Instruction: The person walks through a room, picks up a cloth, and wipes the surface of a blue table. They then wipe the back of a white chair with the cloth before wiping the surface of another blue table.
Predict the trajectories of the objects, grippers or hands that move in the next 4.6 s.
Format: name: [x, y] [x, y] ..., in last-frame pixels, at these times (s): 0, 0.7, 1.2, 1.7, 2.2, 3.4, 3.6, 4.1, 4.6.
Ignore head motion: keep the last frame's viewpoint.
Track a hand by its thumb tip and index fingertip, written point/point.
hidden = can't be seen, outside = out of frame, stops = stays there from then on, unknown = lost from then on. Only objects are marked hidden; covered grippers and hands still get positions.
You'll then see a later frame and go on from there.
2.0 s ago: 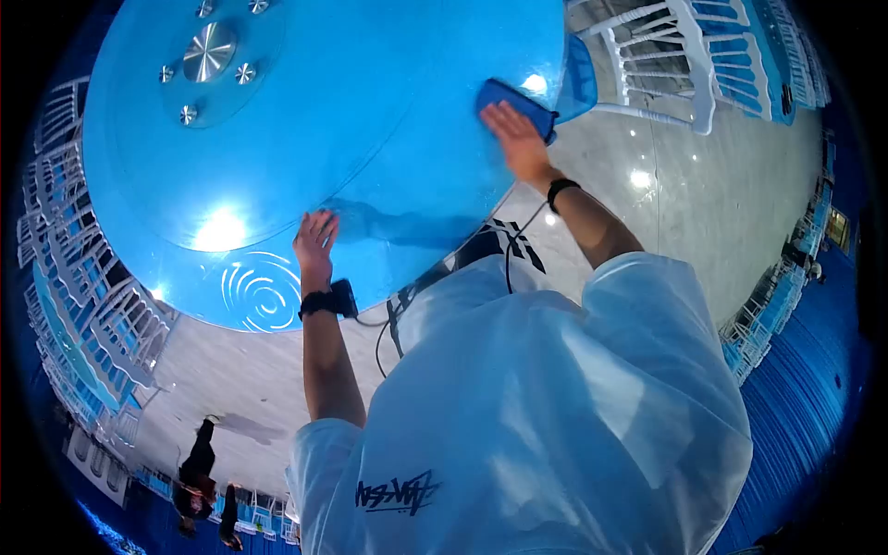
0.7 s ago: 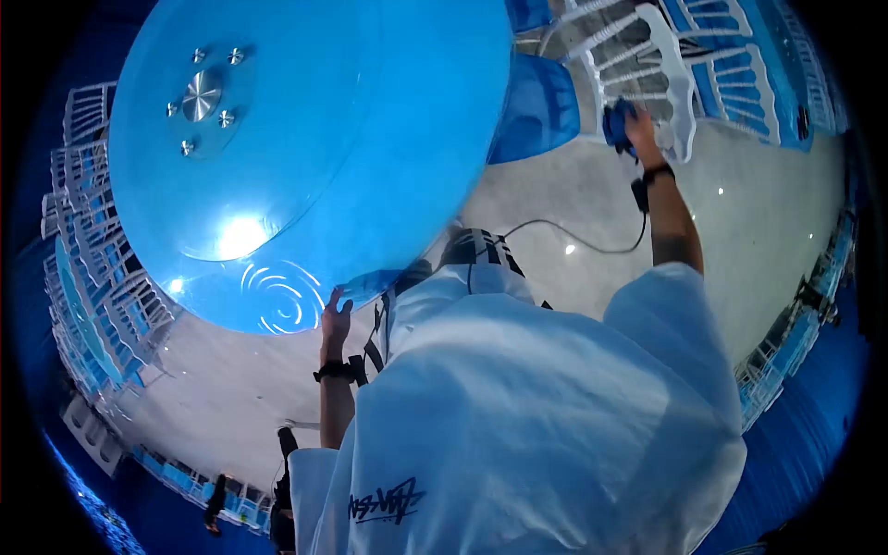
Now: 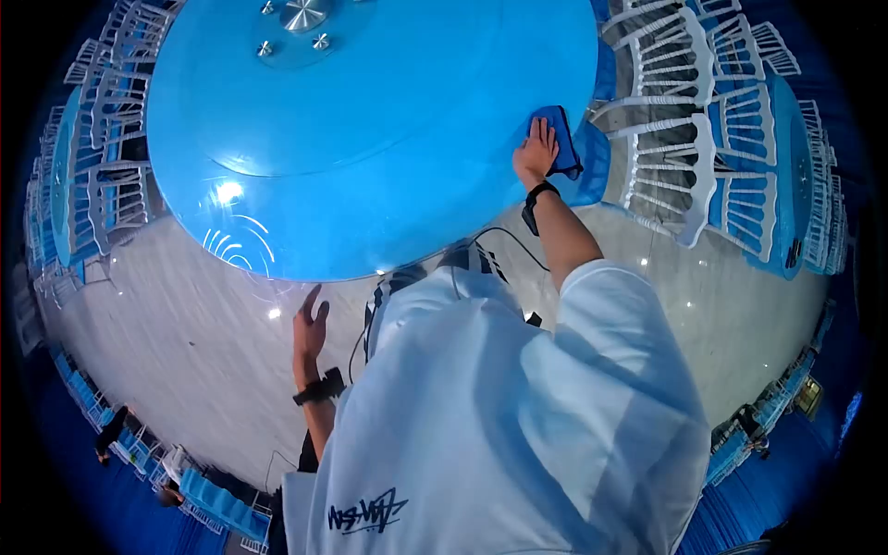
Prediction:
blue and dark gray cleaning cloth: [556, 140] [299, 371] [253, 374] [262, 454] [323, 470] [235, 447] [221, 360] [349, 266] [392, 147]
left hand: [325, 302]/[319, 283] [265, 379]/[259, 372] [256, 390]/[257, 385] [260, 456]/[265, 463] [299, 493]/[308, 496] [223, 451]/[231, 453] [186, 400]/[195, 402] [344, 337]/[337, 322] [369, 211]/[385, 188]
right hand: [526, 140]/[531, 118] [283, 355]/[282, 356] [235, 358]/[240, 364] [268, 268]/[271, 267] [294, 218]/[297, 219] [369, 258]/[364, 254] [406, 266]/[398, 257] [392, 266]/[381, 222] [439, 184]/[413, 148]

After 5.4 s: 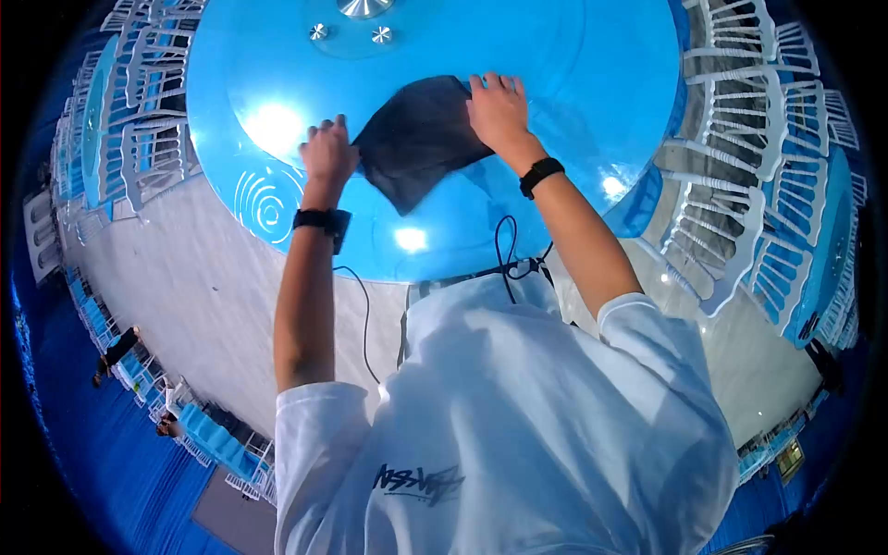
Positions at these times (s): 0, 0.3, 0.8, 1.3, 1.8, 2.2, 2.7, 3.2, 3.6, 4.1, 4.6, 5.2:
blue and dark gray cleaning cloth: [419, 139] [419, 139] [410, 138] [431, 128] [335, 167] [454, 126] [388, 162] [464, 137] [371, 192] [484, 179] [360, 193] [267, 175]
round glass turntable with metal hub: [365, 6] [366, 24] [382, 31] [379, 39] [384, 49] [367, 48] [384, 50] [372, 55] [382, 54] [370, 58] [357, 5] [357, 5]
left hand: [356, 147]/[344, 127] [346, 174]/[340, 176] [303, 156]/[305, 159] [359, 186]/[368, 187] [285, 161]/[283, 163] [370, 190]/[374, 184] [285, 163]/[293, 168] [374, 195]/[385, 191] [281, 182]/[291, 179] [347, 191]/[354, 189] [275, 230]/[262, 232] [273, 231]/[268, 228]
right hand: [472, 107]/[471, 87] [445, 153]/[441, 121] [404, 144]/[424, 110] [415, 140]/[428, 110] [340, 177]/[333, 153] [435, 111]/[457, 87] [377, 182]/[358, 162] [446, 136]/[449, 112] [357, 214]/[338, 198] [472, 190]/[469, 168] [349, 213]/[349, 190] [247, 200]/[238, 189]

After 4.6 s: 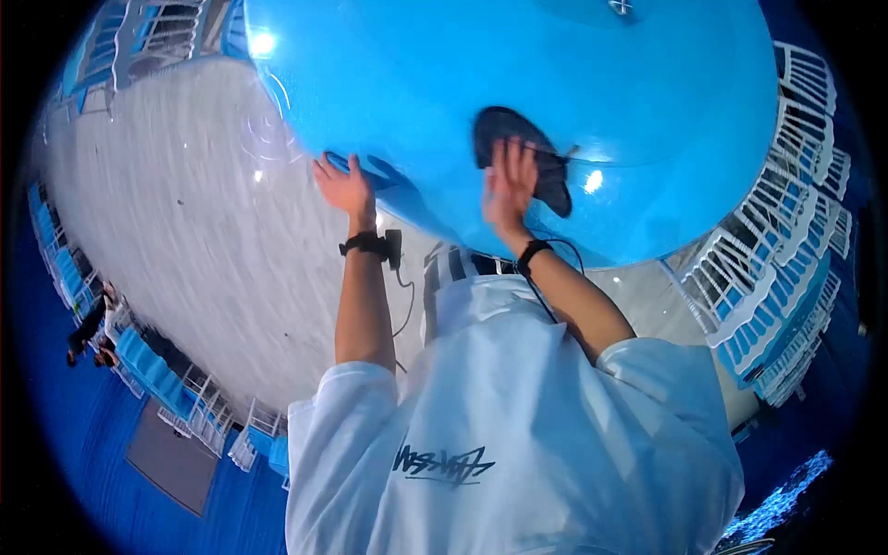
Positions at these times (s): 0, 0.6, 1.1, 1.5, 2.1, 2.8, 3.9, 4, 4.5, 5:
blue and dark gray cleaning cloth: [518, 153] [374, 74] [426, 183] [613, 248] [685, 236] [499, 262] [263, 327] [250, 312] [256, 298] [283, 216]
left hand: [353, 154]/[326, 151] [345, 154]/[329, 146] [391, 195]/[354, 191] [607, 276]/[615, 251] [597, 284]/[612, 268] [451, 272]/[469, 247] [235, 318]/[244, 314] [228, 316]/[230, 307] [229, 283]/[220, 271] [243, 214]/[245, 191]
right hand: [490, 169]/[504, 144] [318, 99]/[307, 79] [418, 221]/[401, 209] [596, 279]/[593, 266] [666, 242]/[675, 227] [479, 260]/[484, 269] [282, 333]/[287, 326] [273, 323]/[276, 316] [275, 312]/[281, 305] [307, 232]/[322, 222]

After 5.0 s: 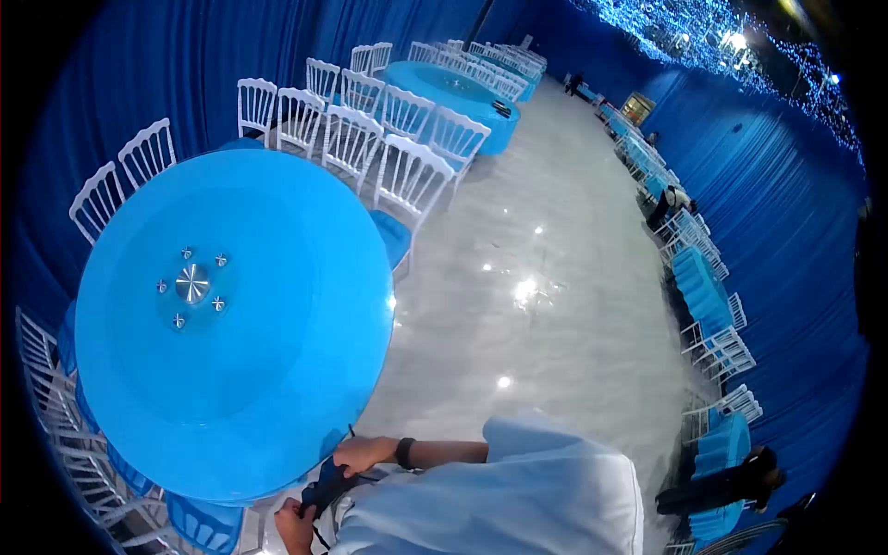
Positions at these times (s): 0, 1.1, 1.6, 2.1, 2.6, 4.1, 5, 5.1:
blue and dark gray cleaning cloth: [327, 484] [267, 517] [241, 462] [233, 459] [184, 457] [157, 470] [305, 433] [318, 422]
left hand: [313, 505]/[301, 502] [253, 532]/[247, 527] [259, 501]/[243, 482] [249, 482]/[230, 463] [183, 462]/[169, 452] [125, 434]/[114, 426] [319, 456]/[299, 435] [330, 442]/[313, 420]
right hand: [346, 474]/[342, 465] [286, 495]/[287, 494] [297, 493]/[273, 476] [262, 475]/[241, 459] [188, 457]/[176, 443] [126, 436]/[118, 421] [316, 445]/[302, 428] [330, 432]/[317, 413]

